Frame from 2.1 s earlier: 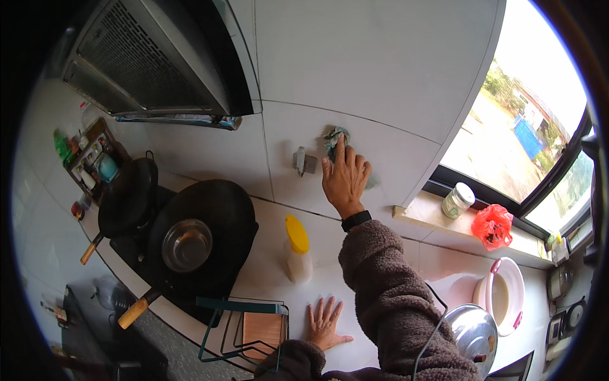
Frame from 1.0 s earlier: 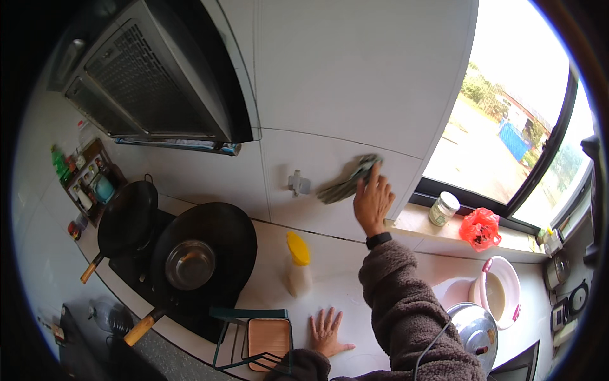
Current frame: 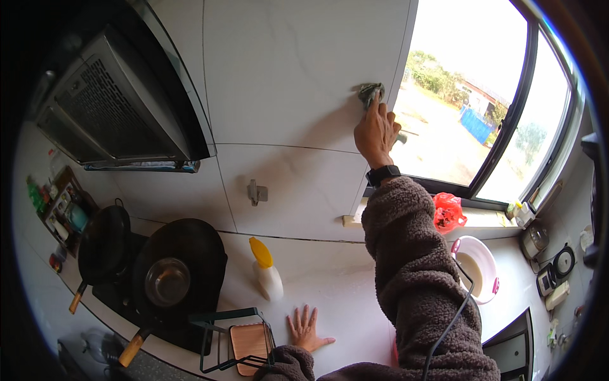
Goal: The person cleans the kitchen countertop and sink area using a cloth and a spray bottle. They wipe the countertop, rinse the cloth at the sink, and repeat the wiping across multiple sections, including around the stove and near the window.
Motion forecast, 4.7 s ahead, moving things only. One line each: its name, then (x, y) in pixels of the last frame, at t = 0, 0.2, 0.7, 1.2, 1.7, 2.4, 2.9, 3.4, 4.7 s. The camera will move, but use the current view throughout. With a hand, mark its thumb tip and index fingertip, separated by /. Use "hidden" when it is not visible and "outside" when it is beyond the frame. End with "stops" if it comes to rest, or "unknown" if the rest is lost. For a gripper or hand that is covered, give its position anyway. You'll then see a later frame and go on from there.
green-grey patterned cleaning cloth: (370, 94) (368, 107) (358, 102) (336, 106) (303, 92) (355, 265) (316, 247) (304, 219) (347, 240)
right hand: (368, 129)/(378, 101) (369, 128)/(376, 103) (359, 133)/(366, 103) (344, 133)/(342, 103) (321, 119)/(311, 87) (367, 258)/(378, 252) (304, 267)/(305, 252) (306, 222)/(307, 217) (331, 246)/(334, 240)

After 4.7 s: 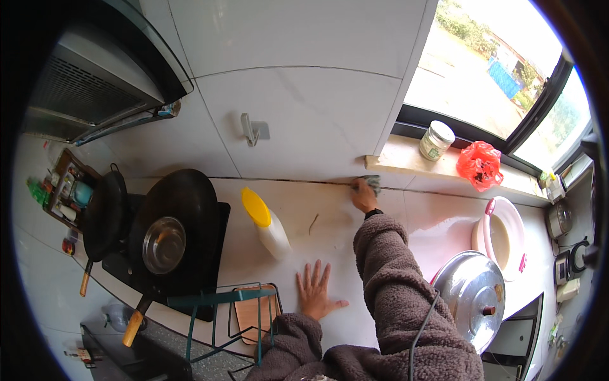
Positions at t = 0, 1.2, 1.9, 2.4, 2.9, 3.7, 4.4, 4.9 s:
green-grey patterned cleaning cloth: (369, 184) (300, 220) (316, 252) (359, 263) (356, 327) outside hidden hidden
left hand: (347, 303)/(327, 265) (330, 318)/(323, 297) (322, 327)/(318, 310) (317, 337)/(314, 325) (348, 317)/(353, 312) outside unknown
right hand: (351, 189)/(354, 182) (303, 235)/(300, 218) (322, 270)/(316, 253) (375, 256)/(369, 244) (373, 334)/(366, 326) outside unknown

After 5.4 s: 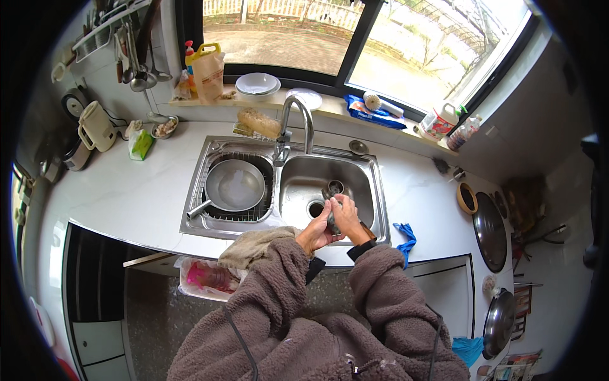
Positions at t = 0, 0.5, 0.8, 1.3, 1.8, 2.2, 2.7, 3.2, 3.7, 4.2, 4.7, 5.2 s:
green-grey patterned cleaning cloth: (333, 219) (325, 201) (324, 203) (333, 194) (334, 206) (339, 197) (330, 204) (321, 199) (295, 200) (184, 339) outside hidden
left hand: (328, 201)/(343, 212) (335, 214)/(333, 210) (335, 207)/(331, 206) (344, 207)/(337, 205) (336, 202)/(334, 202) (339, 197)/(342, 200) (341, 200)/(337, 198) (321, 199)/(314, 203) (311, 207)/(286, 203) (182, 338)/(181, 338) outside unknown
right hand: (330, 199)/(332, 198) (320, 180)/(314, 180) (324, 178)/(320, 180) (334, 166)/(319, 170) (319, 181)/(311, 173) (332, 174)/(310, 171) (324, 164)/(317, 175) (327, 171)/(322, 177) (338, 195)/(341, 182) (180, 336)/(178, 330) outside unknown

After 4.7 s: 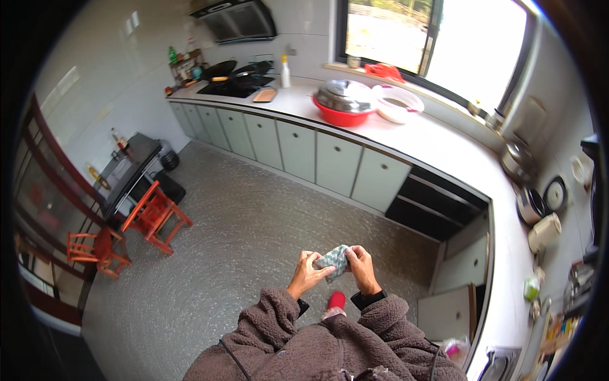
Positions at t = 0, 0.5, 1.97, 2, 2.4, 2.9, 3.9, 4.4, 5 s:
green-grey patterned cleaning cloth: (333, 261) (263, 194) (286, 91) (285, 92) (280, 115) (298, 107) (324, 93) (339, 99) (372, 114)
left hand: (332, 265)/(320, 256) (255, 188)/(254, 185) (277, 91)/(276, 91) (279, 91)/(277, 91) (261, 121)/(261, 121) (253, 120)/(253, 121) (246, 120)/(244, 122) (246, 120)/(245, 122) (242, 125)/(240, 127)
right hand: (347, 249)/(345, 252) (279, 173)/(280, 176) (296, 87)/(299, 84) (298, 87)/(300, 83) (284, 117)/(288, 110) (287, 109)/(293, 105) (321, 93)/(325, 90) (334, 100)/(341, 98) (367, 108)/(377, 114)

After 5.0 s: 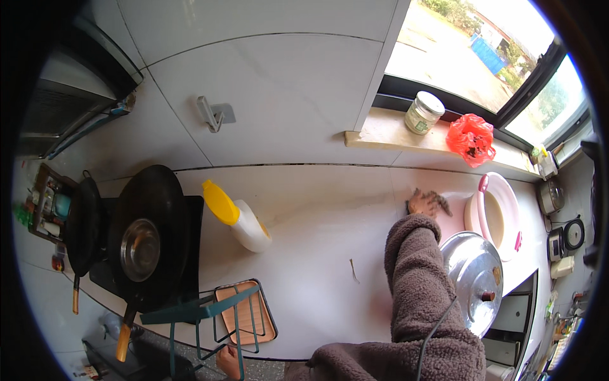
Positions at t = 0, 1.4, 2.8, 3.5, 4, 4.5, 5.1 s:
green-grey patterned cleaning cloth: (430, 202) (449, 195) (253, 193) (386, 227) (306, 218) (295, 166) (386, 201)
right hand: (418, 189)/(433, 195) (447, 183)/(454, 183) (272, 219)/(259, 207) (360, 250)/(380, 235) (288, 252)/(294, 227) (285, 188)/(287, 171) (362, 221)/(381, 209)

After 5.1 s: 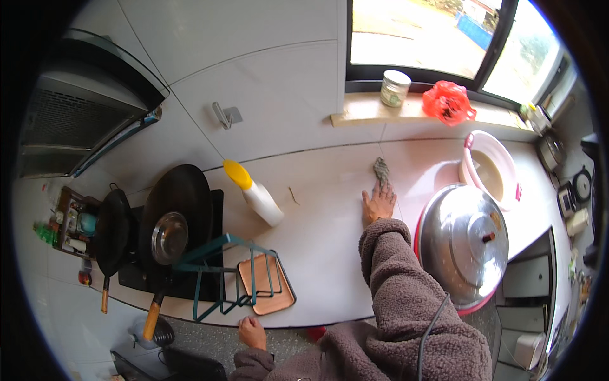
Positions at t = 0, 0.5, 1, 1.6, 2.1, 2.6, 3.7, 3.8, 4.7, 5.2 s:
green-grey patterned cleaning cloth: (382, 173) (361, 254) (408, 192) (453, 170) (446, 159) (352, 166) (300, 158) (294, 159) (298, 227) (350, 269)
left hand: (251, 317)/(251, 322) (253, 314)/(254, 319) (252, 321)/(252, 326) (247, 337)/(244, 339) (243, 333)/(243, 336) (248, 323)/(249, 327) (257, 324)/(257, 330) (258, 324)/(258, 330) (257, 317)/(257, 321) (253, 306)/(242, 301)
right hand: (363, 194)/(379, 182) (351, 285)/(367, 267) (394, 188)/(416, 194) (440, 158)/(460, 172) (435, 151)/(451, 151) (342, 180)/(350, 163) (297, 171)/(303, 154) (294, 173)/(298, 158) (311, 249)/(300, 233) (353, 276)/(361, 256)

